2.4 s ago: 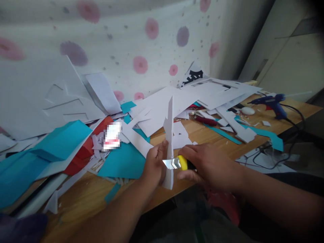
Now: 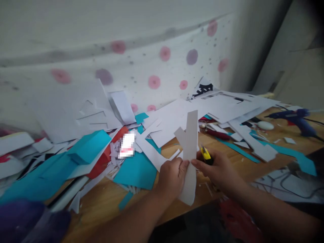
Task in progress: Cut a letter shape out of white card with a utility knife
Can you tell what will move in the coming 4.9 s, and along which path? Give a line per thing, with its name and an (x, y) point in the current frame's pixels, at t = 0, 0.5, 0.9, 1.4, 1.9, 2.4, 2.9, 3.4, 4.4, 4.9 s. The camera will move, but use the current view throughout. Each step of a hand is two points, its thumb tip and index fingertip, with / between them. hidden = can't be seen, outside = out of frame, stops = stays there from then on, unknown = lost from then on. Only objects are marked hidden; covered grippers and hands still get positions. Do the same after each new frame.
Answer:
white card letter cutout: (190, 155) (169, 151) (161, 146) (186, 147) (213, 141) (214, 140) (205, 155) (200, 138) (191, 140) (187, 142)
yellow and black utility knife: (207, 157) (210, 141) (204, 145) (212, 145) stops
left hand: (187, 159)/(185, 171) (168, 146)/(173, 165) (155, 145)/(166, 162) (183, 145)/(198, 153) (214, 155)/(208, 165) (227, 156)/(214, 147) (167, 110)/(162, 113) (207, 157)/(207, 157) (189, 145)/(189, 143) (190, 150)/(193, 138)
right hand: (189, 158)/(196, 162) (201, 146)/(207, 149) (199, 147)/(197, 137) (206, 167)/(199, 154) (241, 159)/(236, 156) (244, 165)/(239, 161) (246, 169)/(240, 166) (229, 152)/(226, 150) (214, 163)/(211, 168) (214, 149)/(209, 143)

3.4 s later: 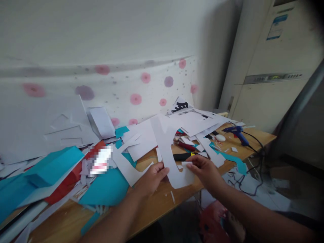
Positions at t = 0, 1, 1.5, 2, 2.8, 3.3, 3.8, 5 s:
white card letter cutout: (167, 152) (158, 153) (154, 156) (176, 170) (159, 186) (157, 193) (160, 192) (163, 179)
yellow and black utility knife: (182, 157) (182, 157) (182, 157) (182, 157) (179, 157) (182, 166) (181, 171) (186, 167)
left hand: (170, 168)/(173, 168) (154, 158)/(157, 156) (153, 163)/(159, 152) (160, 159)/(160, 156) (170, 167)/(163, 152) (170, 169)/(158, 150) (176, 175)/(161, 151) (173, 177)/(163, 152)
right hand: (185, 162)/(187, 161) (173, 173)/(174, 178) (175, 161)/(174, 155) (194, 135)/(194, 138) (183, 162)/(179, 154) (178, 172)/(176, 159) (175, 181)/(176, 166) (180, 176)/(182, 161)

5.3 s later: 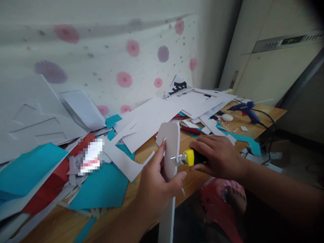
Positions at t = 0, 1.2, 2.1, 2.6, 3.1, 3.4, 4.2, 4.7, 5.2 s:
white card letter cutout: (170, 174) (173, 177) (174, 178) (173, 179) (175, 176) (173, 145) (136, 140) (172, 151) (175, 154)
yellow and black utility knife: (194, 157) (202, 153) (202, 152) (229, 112) (205, 138) (223, 134) (206, 161) (198, 166) (199, 168)
left hand: (183, 171)/(166, 141) (185, 175)/(169, 143) (185, 178)/(171, 146) (186, 180)/(172, 147) (190, 179)/(172, 143) (143, 147)/(142, 138) (165, 161)/(162, 156) (183, 179)/(182, 169) (183, 182)/(186, 169)
right hand: (189, 172)/(190, 151) (196, 166)/(196, 146) (196, 164)/(196, 144) (216, 120)/(218, 120) (189, 140)/(192, 137) (207, 127)/(211, 126) (189, 159)/(190, 159) (192, 184)/(191, 162) (193, 185)/(196, 164)

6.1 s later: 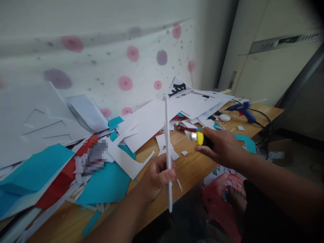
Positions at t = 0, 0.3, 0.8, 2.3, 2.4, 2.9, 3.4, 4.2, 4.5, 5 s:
white card letter cutout: (168, 152) (165, 150) (152, 144) (163, 161) (162, 164) (160, 170) (161, 174) (163, 171) stops
yellow and black utility knife: (204, 140) (193, 143) (188, 160) (188, 159) (184, 164) (180, 161) (179, 166) (184, 156) (186, 154) (187, 150)
left hand: (176, 172)/(172, 174) (164, 168)/(179, 169) (154, 149)/(159, 146) (158, 149)/(166, 166) (158, 149)/(166, 167) (157, 152)/(164, 169) (161, 153)/(166, 171) (162, 155)/(165, 175) (163, 155)/(165, 178) (160, 153)/(165, 175)
right hand: (192, 149)/(197, 141) (182, 149)/(185, 148) (173, 162)/(173, 155) (186, 160)/(183, 157) (182, 163)/(180, 161) (181, 158)/(178, 158) (183, 162)/(179, 162) (188, 152)/(184, 152) (188, 149)/(185, 149) (189, 146)/(187, 146)

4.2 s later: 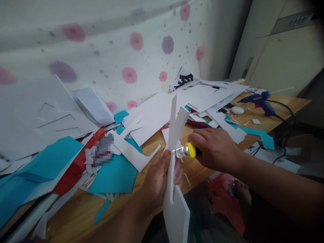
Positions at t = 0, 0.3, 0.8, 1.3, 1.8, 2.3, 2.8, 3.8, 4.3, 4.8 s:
white card letter cutout: (171, 165) (171, 165) (170, 163) (164, 143) (164, 141) (166, 145) (184, 160) (185, 168) (186, 170) (183, 169)
yellow and black utility knife: (193, 150) (195, 148) (196, 144) (200, 133) (210, 127) (210, 151) (218, 163) (219, 174) (218, 171) (221, 166)
left hand: (171, 148)/(174, 170) (171, 148)/(174, 172) (168, 147)/(173, 170) (164, 142)/(166, 141) (166, 144)/(169, 146) (175, 158)/(156, 128) (186, 177)/(178, 138) (192, 191)/(186, 145) (195, 201)/(188, 148) (192, 194)/(185, 143)
right hand: (197, 146)/(193, 146) (198, 143)/(194, 143) (198, 140)/(196, 140) (188, 139)/(188, 137) (192, 121)/(191, 121) (188, 153)/(194, 151) (210, 161)/(200, 165) (206, 170)/(203, 173) (206, 168)/(201, 174) (207, 174)/(202, 174)

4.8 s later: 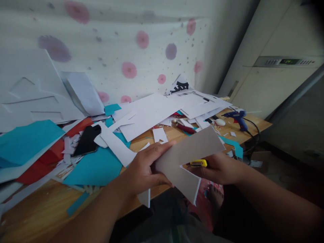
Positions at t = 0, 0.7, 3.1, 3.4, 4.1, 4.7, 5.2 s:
left hand: (174, 186)/(176, 142) (177, 188)/(178, 145) (175, 185)/(172, 143) (171, 182)/(168, 141) (172, 184)/(172, 142) stops
right hand: (190, 170)/(185, 170) (185, 172)/(178, 165) unknown

